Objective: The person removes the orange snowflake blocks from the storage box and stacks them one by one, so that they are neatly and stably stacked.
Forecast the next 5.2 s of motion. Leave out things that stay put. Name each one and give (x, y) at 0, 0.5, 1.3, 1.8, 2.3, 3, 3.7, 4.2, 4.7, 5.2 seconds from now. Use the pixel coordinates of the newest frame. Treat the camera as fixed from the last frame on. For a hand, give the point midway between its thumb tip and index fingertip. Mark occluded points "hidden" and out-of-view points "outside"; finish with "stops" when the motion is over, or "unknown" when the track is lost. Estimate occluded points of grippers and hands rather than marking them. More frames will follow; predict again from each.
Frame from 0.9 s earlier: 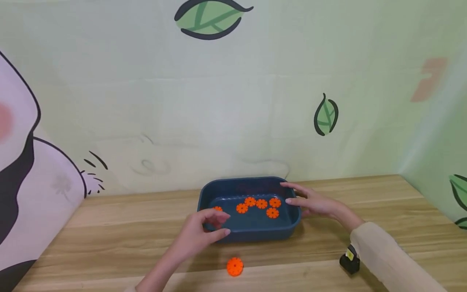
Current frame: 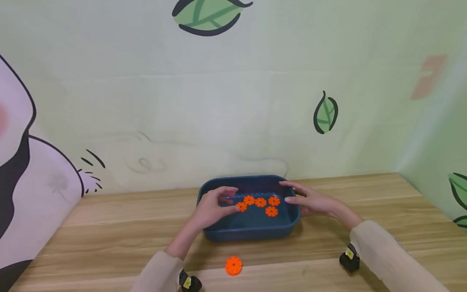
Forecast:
orange snowflake block: (242, 207) (242, 207) (242, 211) (240, 214) (240, 209) (237, 208) (223, 210) (219, 230) (226, 248) (232, 257)
left hand: (236, 195) (240, 197) (240, 205) (240, 208) (243, 205) (239, 202) (227, 205) (223, 223) (229, 240) (234, 249)

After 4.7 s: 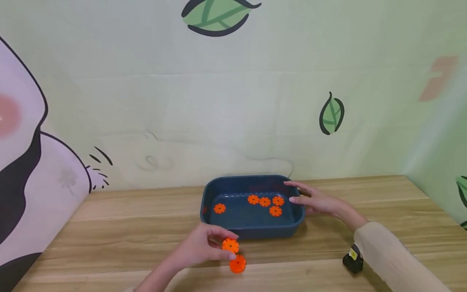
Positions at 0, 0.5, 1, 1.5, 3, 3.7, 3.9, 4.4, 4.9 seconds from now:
orange snowflake block: (231, 246) (236, 255) (238, 259) (238, 261) stops
left hand: (234, 238) (238, 248) (240, 252) (240, 254) (229, 223) (231, 194) (237, 193) (249, 195) (249, 199)

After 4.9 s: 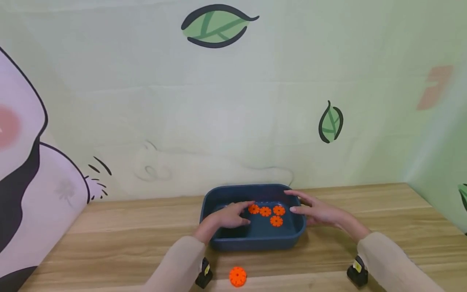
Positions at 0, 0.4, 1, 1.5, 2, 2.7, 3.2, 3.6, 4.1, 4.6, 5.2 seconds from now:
orange snowflake block: (254, 209) (250, 214) (247, 219) (247, 216) (235, 218) (226, 225) (222, 238) (227, 251) (234, 265) (237, 272) (237, 274)
left hand: (249, 207) (248, 211) (248, 216) (247, 212) (240, 213) (233, 220) (227, 232) (232, 245) (237, 259) (240, 265) (241, 268)

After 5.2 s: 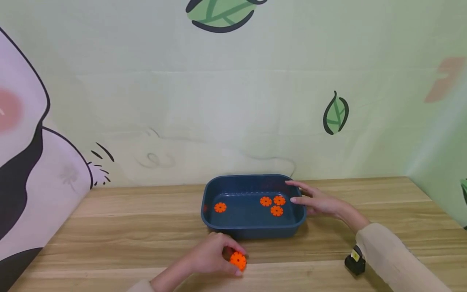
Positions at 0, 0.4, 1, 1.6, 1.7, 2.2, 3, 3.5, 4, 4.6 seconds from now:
orange snowflake block: (220, 208) (220, 208) (220, 208) (220, 208) (220, 208) (220, 208) (225, 209) (227, 210) stops
left hand: (242, 255) (241, 255) (240, 253) (229, 229) (227, 223) (223, 200) (228, 201) (222, 203) (225, 203) (227, 202)

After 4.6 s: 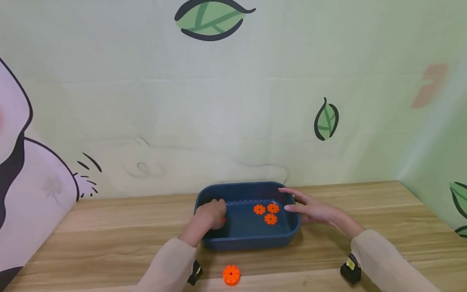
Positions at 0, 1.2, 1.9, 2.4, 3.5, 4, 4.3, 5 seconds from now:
orange snowflake block: (223, 221) (213, 221) (217, 248) (229, 267) (231, 271) stops
left hand: (220, 211) (220, 217) (224, 243) (234, 261) (236, 266) (235, 263) (236, 255) (264, 212)

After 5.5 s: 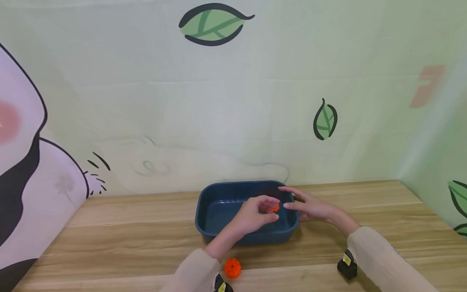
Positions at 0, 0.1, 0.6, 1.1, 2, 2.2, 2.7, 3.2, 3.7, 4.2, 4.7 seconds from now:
orange snowflake block: (271, 216) (271, 216) (271, 216) (270, 222) (270, 219) (266, 216) (253, 216) (243, 239) (233, 259) (232, 263) (232, 264)
left hand: (273, 204) (272, 205) (267, 208) (267, 214) (269, 212) (266, 210) (254, 213) (244, 236) (235, 253) (234, 257) (234, 259)

